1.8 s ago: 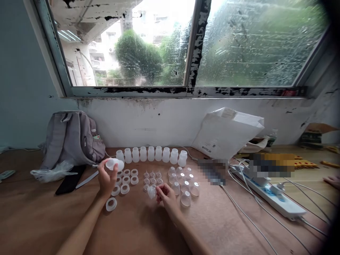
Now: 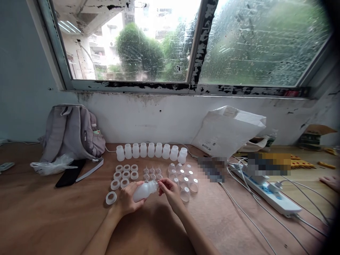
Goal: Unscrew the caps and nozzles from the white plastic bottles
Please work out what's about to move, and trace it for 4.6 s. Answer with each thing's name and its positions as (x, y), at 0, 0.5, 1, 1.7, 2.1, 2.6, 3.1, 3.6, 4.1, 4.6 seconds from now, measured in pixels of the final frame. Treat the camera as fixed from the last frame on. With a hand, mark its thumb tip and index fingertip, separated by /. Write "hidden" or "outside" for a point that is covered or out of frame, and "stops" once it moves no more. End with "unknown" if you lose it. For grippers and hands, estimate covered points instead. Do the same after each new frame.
white plastic bottle: (142, 192) (142, 192) (144, 194) (146, 191) (147, 193) (148, 195) (147, 195) (149, 197) (151, 209) (154, 202)
white screw ring with clear nozzle: (153, 186) (153, 186) (155, 189) (153, 182) (156, 184) (156, 186) (155, 185) (157, 186) (160, 190) (162, 190)
left hand: (143, 198)/(145, 183) (143, 199)/(145, 184) (145, 202)/(147, 186) (148, 198)/(147, 183) (152, 198)/(150, 186) (153, 200)/(152, 187) (154, 198)/(154, 189) (155, 198)/(156, 194) (157, 212)/(159, 208) (156, 209)/(156, 195)
right hand: (160, 182)/(159, 183) (160, 182)/(159, 185) (159, 181)/(164, 191) (156, 187)/(154, 183) (157, 187)/(154, 183) (156, 186)/(153, 184) (156, 186)/(153, 184) (157, 184)/(152, 183) (155, 189)/(155, 190) (154, 188)/(155, 189)

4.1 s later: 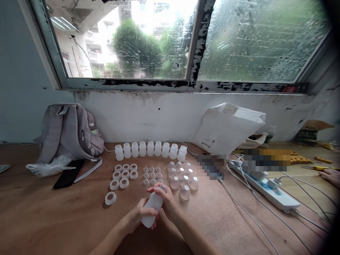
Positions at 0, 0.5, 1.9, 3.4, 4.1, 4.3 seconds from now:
white plastic bottle: (151, 210) (154, 202) (146, 190) (147, 207) (151, 203) (148, 190)
white screw ring with clear nozzle: (160, 190) (162, 189) (154, 183) (159, 206) (162, 202) (157, 184)
clear plastic dome cap: (174, 183) (174, 183) (168, 174) (164, 206) (166, 202) (161, 181)
left hand: (157, 212)/(159, 207) (156, 208)/(156, 195) (150, 194)/(146, 179) (151, 217)/(155, 196) (154, 212)/(155, 192) (150, 198)/(148, 185)
right hand: (155, 188)/(155, 190) (154, 187)/(155, 188) (173, 172)/(173, 169) (160, 181)/(158, 196) (165, 177)/(159, 187) (171, 174)/(160, 177)

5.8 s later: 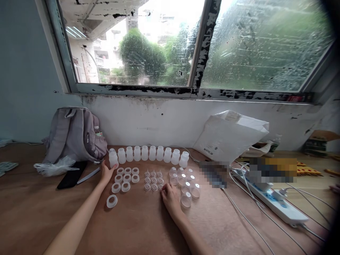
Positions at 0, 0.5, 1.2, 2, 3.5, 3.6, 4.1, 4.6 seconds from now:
white screw ring: (112, 201) (111, 203) (152, 189) (152, 195) (153, 195) (153, 196) (153, 197) (152, 194)
clear silicone nozzle: (161, 186) (161, 186) (162, 187) (156, 194) (153, 197) (153, 198) (152, 201) (152, 197)
left hand: (116, 164)/(108, 160) (114, 205)/(111, 196) (154, 193)/(151, 183) (153, 202)/(154, 190) (151, 194)/(153, 191) (151, 194)/(154, 192) (152, 194)/(153, 197) (151, 195)/(153, 193)
right hand: (164, 191)/(163, 191) (164, 191)/(163, 186) (164, 189)/(164, 184) (159, 197)/(156, 189) (155, 193)/(154, 193) (155, 193)/(154, 194) (154, 193)/(154, 198) (155, 194)/(154, 194)

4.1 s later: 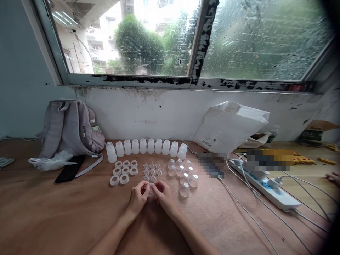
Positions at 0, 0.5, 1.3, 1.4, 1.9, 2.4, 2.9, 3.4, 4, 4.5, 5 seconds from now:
white screw ring: (151, 188) (151, 185) (151, 186) (151, 185) (151, 185) (151, 187) (148, 187) (147, 185) (154, 182) (154, 182) (157, 180)
clear silicone nozzle: (151, 191) (151, 188) (151, 186) (151, 185) (151, 186) (151, 189) (150, 185) (151, 185) (157, 180) (157, 180) (160, 178)
white plastic bottle: (120, 149) (120, 149) (120, 149) (120, 149) (120, 149) (120, 149) (120, 149) (120, 149) (120, 149) (122, 149) (138, 181)
left hand: (150, 185)/(151, 188) (150, 185)/(151, 184) (149, 189)/(151, 182) (150, 189)/(151, 182) (150, 187)/(150, 183) (150, 187)/(151, 188) (146, 184)/(150, 181) (152, 185)/(149, 183) (122, 144)/(122, 141) (124, 146)/(125, 146) (139, 176)/(141, 174)
right hand: (152, 184)/(152, 189) (153, 184)/(152, 185) (153, 187)/(154, 186) (153, 187)/(154, 186) (153, 187)/(153, 186) (152, 186)/(153, 189) (155, 183)/(155, 185) (154, 182)/(155, 186) (159, 178)/(160, 182) (160, 178)/(160, 182) (164, 176)/(163, 179)

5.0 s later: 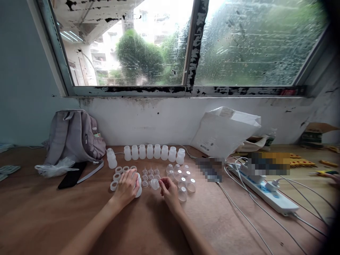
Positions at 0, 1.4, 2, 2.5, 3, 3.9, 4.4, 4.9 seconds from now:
white screw ring: (155, 184) (148, 188) (148, 189) (147, 190) (147, 191) (152, 189) stops
clear silicone nozzle: (158, 182) (152, 186) (152, 188) (151, 188) (152, 189) (155, 186) stops
white plastic bottle: (136, 186) (137, 192) (136, 194) (136, 194) (136, 194) (144, 196) (145, 209) (148, 199)
left hand: (137, 180)/(139, 178) (139, 198)/(141, 183) (138, 200)/(142, 184) (138, 199)/(141, 184) (138, 200)/(141, 184) (149, 202)/(148, 188) (149, 209)/(155, 207) (151, 204)/(150, 191)
right hand: (161, 181)/(160, 183) (155, 187)/(154, 186) (154, 187)/(154, 187) (154, 188)/(154, 188) (155, 186)/(155, 191) (152, 184)/(151, 185) (148, 188)/(145, 183) (148, 183)/(150, 185)

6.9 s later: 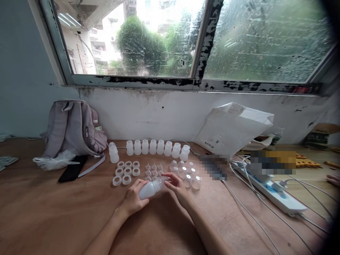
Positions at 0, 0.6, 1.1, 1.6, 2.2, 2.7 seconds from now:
white screw ring: (157, 185) (162, 193) (161, 199) (162, 198) (165, 199) (165, 198)
clear silicone nozzle: (161, 182) (167, 191) (166, 199) (166, 198) stops
white plastic bottle: (148, 190) (151, 196) (150, 201) (151, 201) stops
clear plastic dome cap: (161, 182) (167, 191) (165, 199) (166, 198) (168, 198) (169, 197)
left hand: (148, 197)/(150, 182) (150, 205)/(154, 187) (152, 212)/(157, 192) (154, 211)/(157, 190) (158, 213)/(160, 193) (157, 211)/(159, 193)
right hand: (166, 182)/(164, 176) (169, 177)/(163, 182) (162, 183)/(156, 192) (163, 182)/(157, 185) (164, 183)/(156, 188) (163, 182)/(157, 188)

